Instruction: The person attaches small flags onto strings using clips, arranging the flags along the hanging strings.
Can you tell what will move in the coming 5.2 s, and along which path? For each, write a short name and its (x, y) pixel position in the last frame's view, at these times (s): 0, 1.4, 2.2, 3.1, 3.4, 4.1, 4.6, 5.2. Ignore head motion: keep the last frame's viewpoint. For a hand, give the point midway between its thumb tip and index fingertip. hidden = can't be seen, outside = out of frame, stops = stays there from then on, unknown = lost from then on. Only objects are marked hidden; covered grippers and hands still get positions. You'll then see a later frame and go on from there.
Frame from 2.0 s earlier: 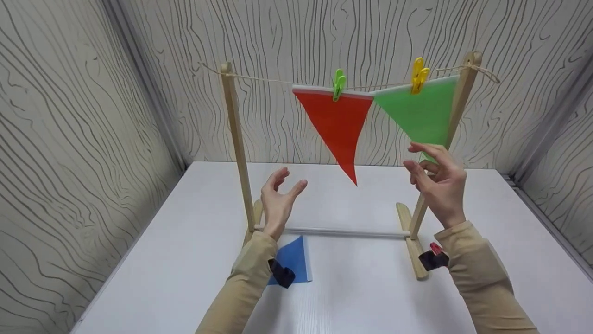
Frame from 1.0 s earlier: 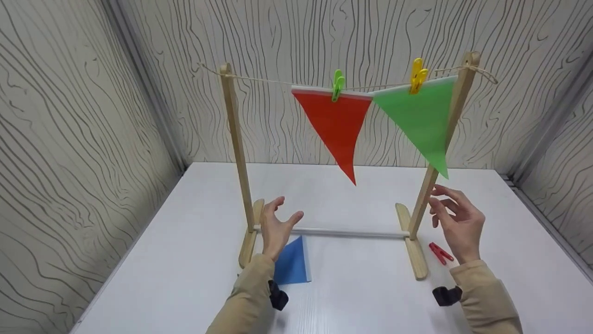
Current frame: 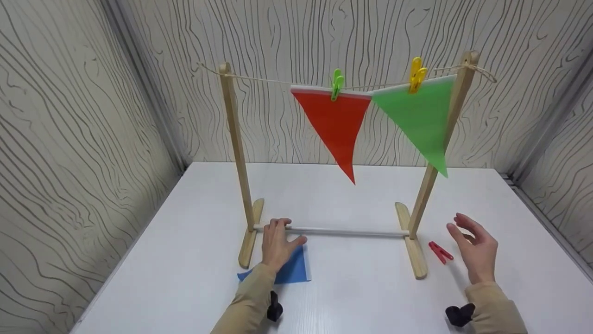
blue triangular flag: (290, 267) (290, 267) (290, 267) (290, 267) (290, 267) (287, 266) (287, 260) (287, 255)
left hand: (306, 238) (304, 253) (305, 254) (306, 257) (305, 256) (307, 252) (306, 245) (302, 235)
right hand: (459, 227) (453, 252) (452, 258) (450, 264) (451, 264) (453, 262) (454, 258) (454, 253)

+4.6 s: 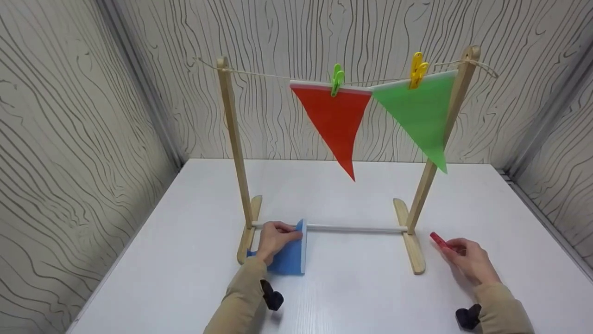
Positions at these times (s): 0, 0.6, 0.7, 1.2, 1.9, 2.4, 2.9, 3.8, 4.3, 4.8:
blue triangular flag: (286, 257) (286, 252) (285, 251) (284, 243) (285, 228) (283, 214) (282, 201) (276, 185) (273, 174) (268, 158)
red clothespin: (440, 242) (442, 238) (441, 236) (441, 226) (443, 213) (439, 206) (436, 201) (411, 175) (399, 157) (387, 139)
left hand: (305, 241) (301, 232) (301, 231) (299, 225) (294, 211) (287, 199) (278, 187) (262, 169) (254, 157) (247, 142)
right hand: (452, 254) (452, 249) (451, 247) (452, 241) (453, 227) (450, 221) (448, 212) (427, 185) (417, 167) (407, 149)

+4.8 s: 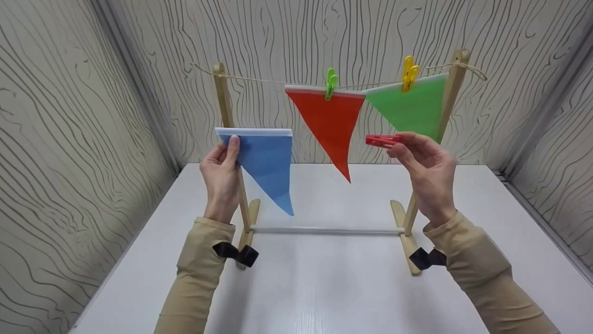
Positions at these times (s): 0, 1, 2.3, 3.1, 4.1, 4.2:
blue triangular flag: (265, 161) (257, 137) (253, 120) stops
red clothespin: (382, 141) (344, 94) (279, 64) (265, 67) (261, 71) (261, 72)
left hand: (244, 146) (232, 124) (228, 105) (230, 100) stops
right hand: (401, 151) (362, 97) (292, 60) (276, 59) (270, 61) (269, 62)

